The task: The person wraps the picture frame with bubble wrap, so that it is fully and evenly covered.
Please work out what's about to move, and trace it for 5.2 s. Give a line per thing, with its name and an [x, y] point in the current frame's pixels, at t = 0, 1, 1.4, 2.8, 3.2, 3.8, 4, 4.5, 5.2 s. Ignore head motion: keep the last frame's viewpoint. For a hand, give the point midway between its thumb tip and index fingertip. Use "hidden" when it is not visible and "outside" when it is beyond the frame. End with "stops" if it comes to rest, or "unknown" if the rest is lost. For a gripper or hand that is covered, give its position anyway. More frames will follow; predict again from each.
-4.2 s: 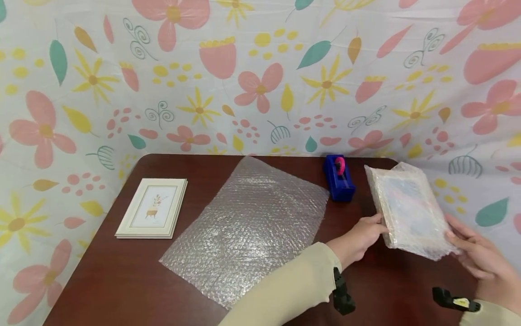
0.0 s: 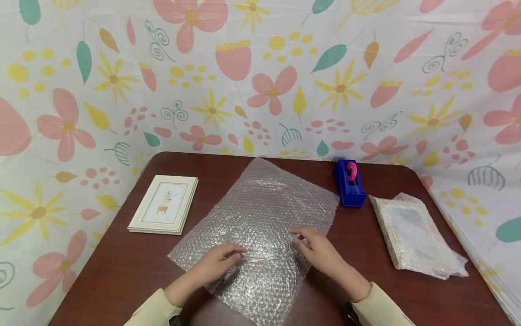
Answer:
white picture frame with deer print: [164, 204] [164, 204] [164, 204] [164, 204] [165, 203] [165, 201] [169, 197] [181, 187] [205, 184]
left hand: [253, 254] [207, 233] [178, 203] unknown
right hand: [301, 235] [253, 228] [228, 216] [197, 215] [197, 215] [194, 215] [198, 209] [213, 197] [239, 194]

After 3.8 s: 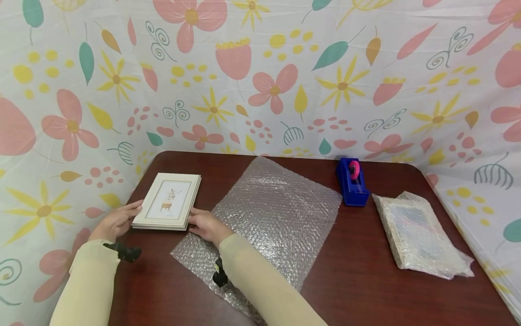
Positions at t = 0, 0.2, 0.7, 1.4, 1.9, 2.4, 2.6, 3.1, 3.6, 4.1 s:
white picture frame with deer print: [168, 200] [171, 196] [183, 186] [206, 183] [230, 191] [243, 196] [247, 198] [255, 207] [260, 213] [262, 214]
left hand: [153, 203] [155, 200] [167, 193] [190, 191] [213, 198] [227, 204] [232, 206] [239, 215] [245, 219] [248, 221]
right hand: [197, 214] [201, 208] [215, 196] [241, 193] [265, 201] [278, 211] [283, 214] [290, 224] [294, 229] [296, 230]

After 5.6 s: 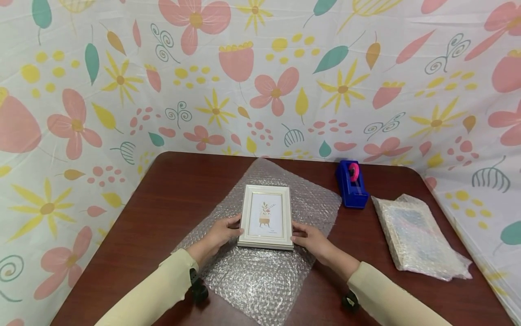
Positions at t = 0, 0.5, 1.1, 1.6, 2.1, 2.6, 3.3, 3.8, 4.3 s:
clear bubble wrap sheet: [260, 238] [260, 238] [260, 238] [260, 238] [260, 238] [260, 238] [261, 237] [263, 222] [263, 218]
right hand: [298, 230] [298, 232] [299, 228] [291, 254] [288, 293] [288, 299] [285, 282] [282, 236] [285, 227]

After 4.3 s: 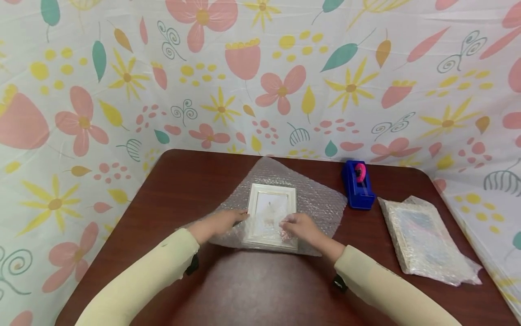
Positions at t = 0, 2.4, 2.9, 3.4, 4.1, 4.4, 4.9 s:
left hand: [251, 219] [258, 216] [260, 200] unknown
right hand: [289, 227] [291, 211] [289, 214] stops

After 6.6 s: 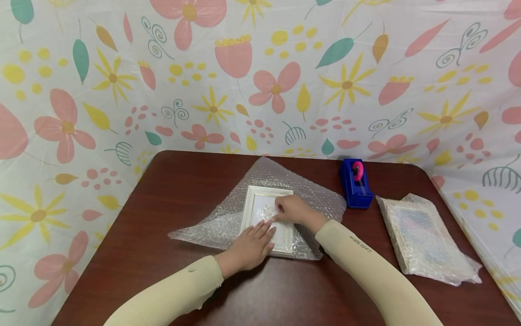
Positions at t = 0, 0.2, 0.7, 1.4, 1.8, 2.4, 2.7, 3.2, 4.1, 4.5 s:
right hand: [283, 217] [284, 214] [285, 204] [305, 173] [307, 171] [291, 167] [284, 179] [285, 176] [274, 189] [272, 197]

